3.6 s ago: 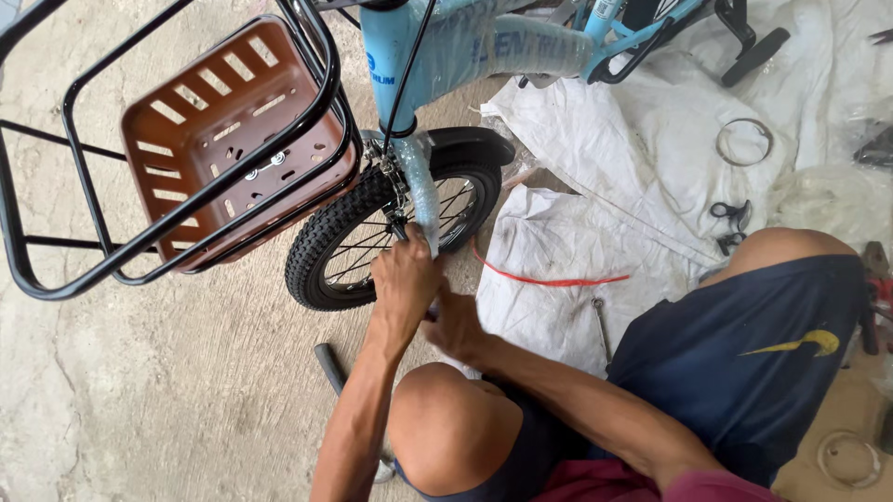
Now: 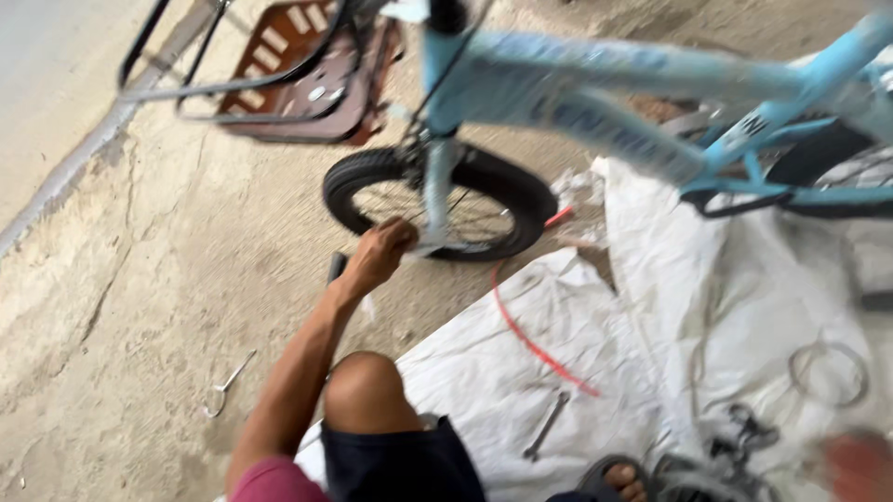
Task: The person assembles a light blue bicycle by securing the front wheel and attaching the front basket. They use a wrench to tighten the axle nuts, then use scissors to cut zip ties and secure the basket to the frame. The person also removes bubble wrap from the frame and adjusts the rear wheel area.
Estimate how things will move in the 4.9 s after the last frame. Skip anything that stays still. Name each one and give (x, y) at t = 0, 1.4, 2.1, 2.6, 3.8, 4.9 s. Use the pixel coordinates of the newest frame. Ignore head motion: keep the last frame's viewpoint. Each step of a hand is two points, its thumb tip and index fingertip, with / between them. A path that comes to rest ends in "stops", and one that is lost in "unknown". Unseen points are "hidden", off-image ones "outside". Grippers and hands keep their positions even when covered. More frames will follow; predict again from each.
red-handled scissors: (854, 463) (547, 369) (566, 387) stops
thin roll of clear tape: (827, 374) (827, 374) hidden hidden (636, 307) (429, 273)
narrow bubble wrap strip: (437, 202) (448, 272) (526, 179) (528, 181) (464, 193) (488, 201)
left hand: (410, 238)/(413, 235) (432, 255)/(454, 239) (472, 242)/(469, 238) (487, 259)/(476, 244) (459, 245)/(434, 221) (457, 242)/(457, 243)
right hand: (848, 415)/(845, 405) (535, 348)/(525, 309) (460, 228)/(458, 223) (463, 231)/(462, 229) (644, 319)/(647, 280) (472, 256)/(469, 248)

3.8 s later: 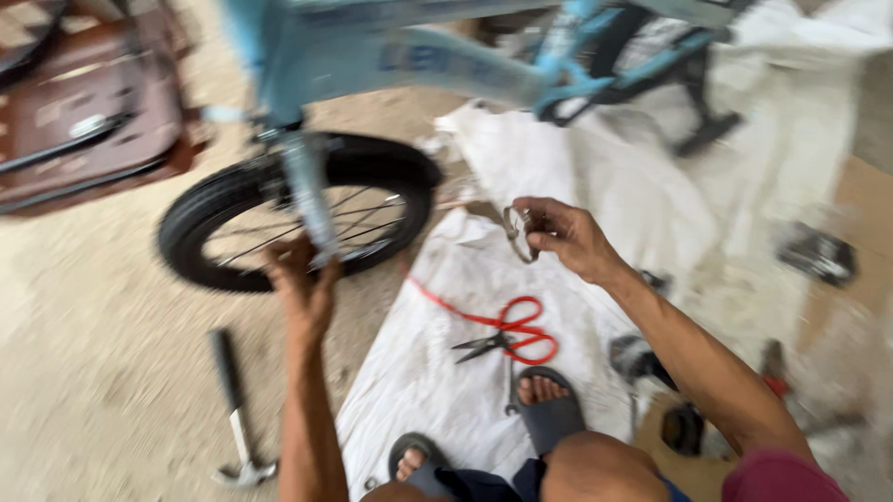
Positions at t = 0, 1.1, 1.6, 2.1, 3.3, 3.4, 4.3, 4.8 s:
thin roll of clear tape: (520, 233) (315, 297) (305, 257) (306, 254) (414, 214) (420, 223) hidden hidden
narrow bubble wrap strip: (313, 202) (336, 199) (344, 200) (336, 196) (324, 191) (323, 191) (329, 200) (318, 186)
left hand: (335, 258)/(295, 245) (331, 254)/(332, 255) (321, 229)/(307, 235) (317, 231)/(338, 224) (344, 248)/(326, 227) (342, 246)/(332, 227) (311, 250)/(319, 248) (312, 383)/(320, 372)
right hand: (530, 241)/(517, 207) (354, 260)/(347, 253) (367, 218)/(363, 215) (351, 216)/(346, 222) (446, 186)/(448, 188) (455, 189)/(453, 189) (359, 242)/(358, 222) (308, 240)/(314, 211)

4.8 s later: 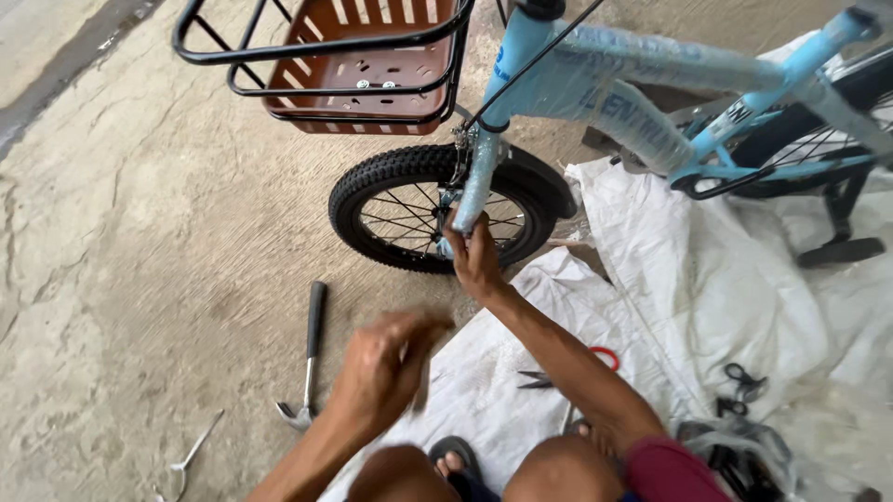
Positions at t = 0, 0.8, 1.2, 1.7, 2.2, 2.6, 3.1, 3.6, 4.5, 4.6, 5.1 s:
thin roll of clear tape: hidden (497, 208) (505, 209) (512, 205) (499, 223) (491, 235) (488, 236) (470, 231) (436, 220) (436, 233) (450, 206)
narrow bubble wrap strip: (476, 184) (502, 143) (494, 115) (485, 124) (486, 123) (457, 149) stops
left hand: (439, 336)/(446, 330) (459, 200)/(464, 191) (469, 205)/(466, 194) (472, 214)/(465, 200) (493, 202)/(463, 199) (456, 222)/(453, 216) (456, 224)/(468, 218) (465, 217)/(469, 222) (426, 227)/(424, 225) (433, 241)/(431, 232) (455, 212)/(434, 200)
right hand: (448, 226)/(458, 204) (501, 215)/(513, 201) (517, 211)/(528, 207) (522, 207)/(526, 203) (507, 214)/(494, 196) (497, 221)/(483, 205) (498, 208)/(480, 203) (510, 183)/(476, 198) (498, 217)/(498, 207) (497, 214)/(500, 199) (470, 217)/(463, 204)

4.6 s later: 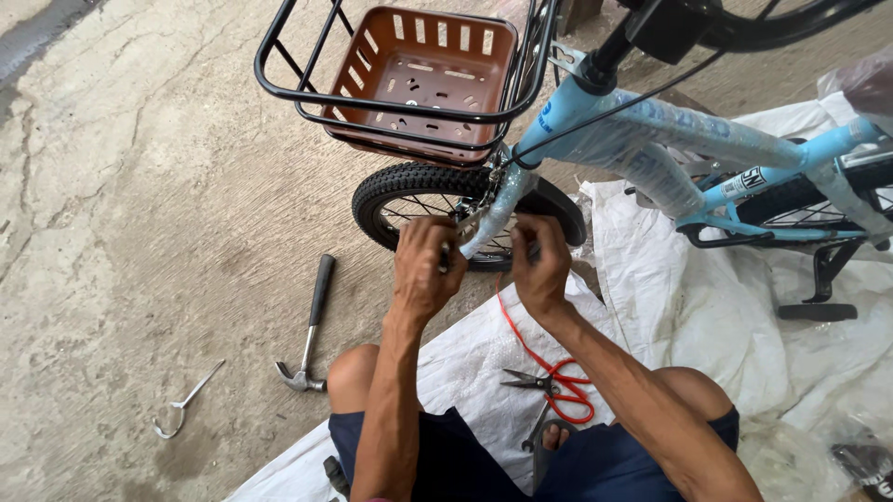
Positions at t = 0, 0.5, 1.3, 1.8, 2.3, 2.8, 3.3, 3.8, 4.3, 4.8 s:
light blue bicycle with basket: (642, 153) (642, 153) (642, 153) (642, 153) (642, 153) (642, 153) (642, 153) (620, 252) (700, 358) outside
thin roll of clear tape: (453, 237) (474, 218) (528, 230) (556, 236) (578, 261) (596, 282) hidden hidden hidden hidden
narrow bubble wrap strip: (495, 216) (495, 216) (495, 216) (495, 216) (510, 210) (514, 201) (637, 133) hidden hidden hidden
left hand: (449, 244)/(449, 236) (476, 224)/(459, 211) (510, 244)/(481, 225) (555, 244)/(562, 247) (488, 229)/(461, 215) (502, 213)/(463, 203) (608, 222)/(613, 158) (637, 331)/(621, 285) (566, 323)/(611, 222) outside
right hand: (513, 228)/(518, 213) (490, 233)/(486, 220) (423, 201)/(417, 206) (573, 255)/(583, 220) (510, 219)/(513, 214) (620, 328)/(613, 319) outside outside outside outside

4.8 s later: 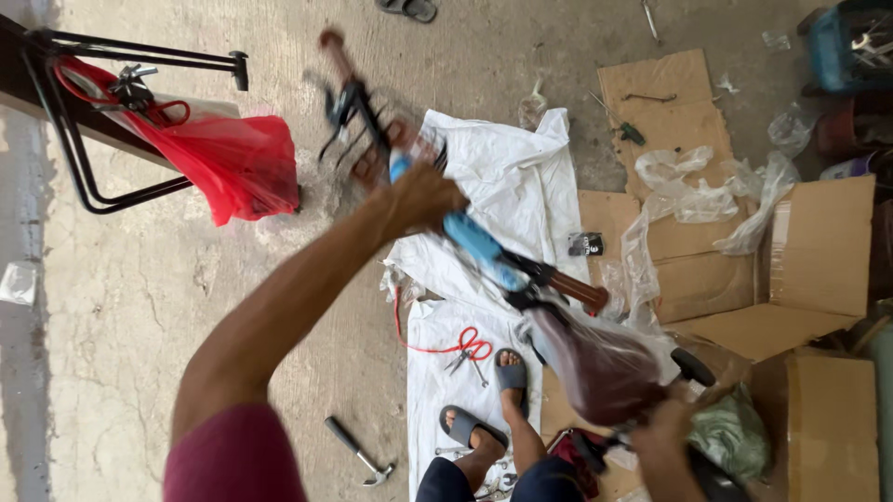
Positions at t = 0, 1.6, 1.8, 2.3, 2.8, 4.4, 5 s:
light blue bicycle with basket: (509, 286) (431, 265) stops
long wide bubble wrap strip: hidden (664, 488) (664, 488) (664, 488) (624, 448) (583, 336) (562, 351)
left hand: (442, 218)/(448, 203) (364, 336)/(372, 333) (395, 378)/(405, 376) (490, 371)/(501, 375) (603, 408)/(633, 402) (542, 316)/(544, 313) (537, 347)/(548, 346)
right hand: (676, 377)/(659, 376) (510, 315)/(516, 291) (532, 380)/(535, 374) (651, 439)/(661, 439) (632, 437)/(636, 419) (703, 380)/(735, 377) (589, 326)/(588, 326)

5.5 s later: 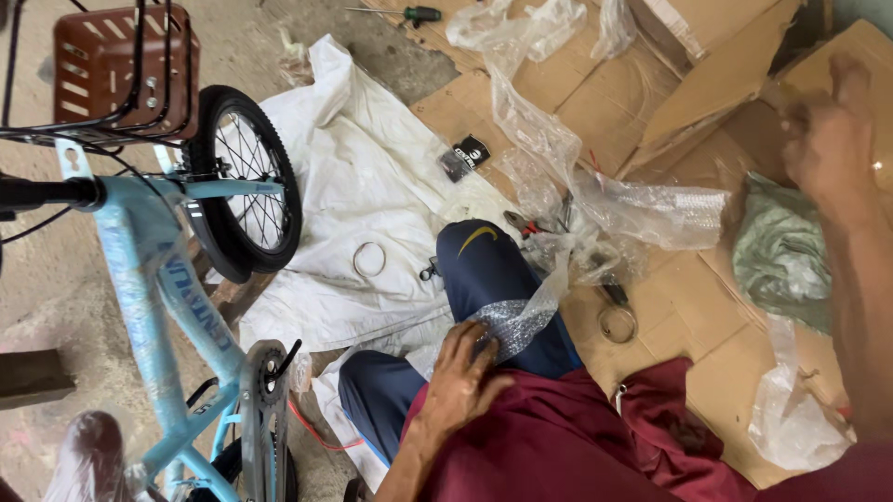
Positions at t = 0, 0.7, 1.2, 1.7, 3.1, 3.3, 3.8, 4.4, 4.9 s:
long wide bubble wrap strip: (519, 318) (516, 339) (499, 305) (488, 324) (456, 394) (466, 405) (490, 379) (478, 372) (459, 386)
left hand: (499, 366)/(489, 341) (497, 330)/(484, 318) (418, 288)/(409, 287) (431, 296)/(418, 287) (307, 441)/(302, 444) (322, 471)/(315, 474) (476, 381)/(462, 367) (482, 370)/(484, 356) (516, 364)/(526, 335)
right hand: (786, 129)/(789, 116) (498, 297)/(492, 273) (574, 306)/(570, 283) (532, 294)/(513, 272) (616, 188)/(627, 155) (626, 199)/(634, 141) (617, 230)/(617, 198) (562, 346)/(560, 313) (533, 319)/(534, 309)

